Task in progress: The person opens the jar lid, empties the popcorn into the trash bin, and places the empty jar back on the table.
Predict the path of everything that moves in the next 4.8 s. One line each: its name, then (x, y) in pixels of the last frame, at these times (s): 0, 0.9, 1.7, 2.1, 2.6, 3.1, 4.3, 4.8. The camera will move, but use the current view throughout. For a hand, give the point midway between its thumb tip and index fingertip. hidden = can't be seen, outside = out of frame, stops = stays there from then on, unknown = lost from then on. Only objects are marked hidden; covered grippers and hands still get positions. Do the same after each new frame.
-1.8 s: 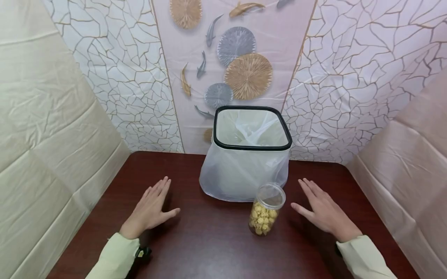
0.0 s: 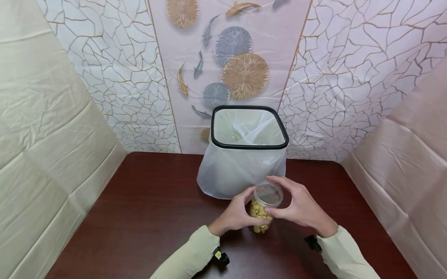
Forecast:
clear plastic jar: (263, 208) (251, 209) (222, 201) (219, 198) (219, 199) (218, 201) (224, 206) (223, 203)
clear round jar lid: (268, 194) (268, 203) (249, 199) (245, 196) (246, 197) (246, 198) (246, 205) (245, 197)
yellow popcorn: (261, 215) (247, 212) (200, 201) (195, 199) (196, 200) (195, 202) (226, 207) (225, 204)
left hand: (270, 202) (267, 208) (243, 199) (238, 195) (239, 197) (240, 200) (244, 205) (243, 202)
right hand: (270, 193) (267, 202) (250, 197) (246, 196) (247, 197) (247, 200) (249, 206) (249, 195)

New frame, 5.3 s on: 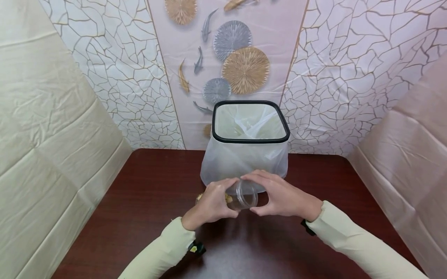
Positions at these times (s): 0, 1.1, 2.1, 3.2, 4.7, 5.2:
clear plastic jar: (225, 198) (226, 197) (227, 198) (227, 197) (206, 195) (197, 197)
clear round jar lid: (248, 194) (249, 192) (250, 193) (249, 193) (272, 203) (269, 215)
yellow popcorn: (228, 199) (229, 198) (229, 198) (229, 198) (203, 197) (195, 201)
left hand: (245, 195) (246, 194) (246, 196) (246, 196) (221, 193) (213, 195)
right hand: (250, 192) (252, 191) (252, 192) (252, 192) (275, 201) (273, 212)

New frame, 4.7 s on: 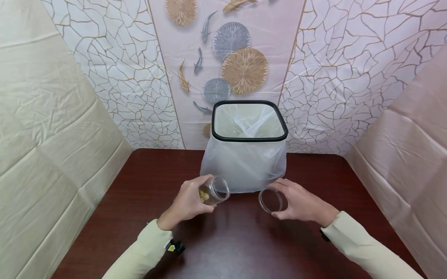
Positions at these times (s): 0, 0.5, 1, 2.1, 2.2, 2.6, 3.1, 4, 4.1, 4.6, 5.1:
clear plastic jar: (206, 193) (197, 195) (194, 197) (171, 140) (171, 135) (179, 123) (190, 113) (197, 104) (197, 100) (207, 88) (200, 108)
clear round jar lid: (271, 201) (268, 212) stops
yellow popcorn: (203, 195) (195, 199) (192, 200) (170, 143) (156, 139) (151, 120) (165, 110) (228, 125) (231, 128) hidden hidden
left hand: (220, 191) (212, 194) (208, 194) (189, 139) (190, 135) (201, 123) (213, 117) (223, 103) (227, 101) (238, 103) (224, 107)
right hand: (273, 199) (272, 210) (271, 213) (290, 131) (289, 126) (279, 124) (277, 127) stops

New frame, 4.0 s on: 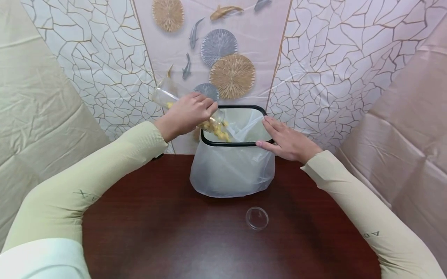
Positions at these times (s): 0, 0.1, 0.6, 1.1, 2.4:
clear plastic jar: (186, 109) (186, 104) (195, 93) (188, 112) (171, 171)
left hand: (211, 108) (216, 106) (226, 108) (213, 112) (180, 160)

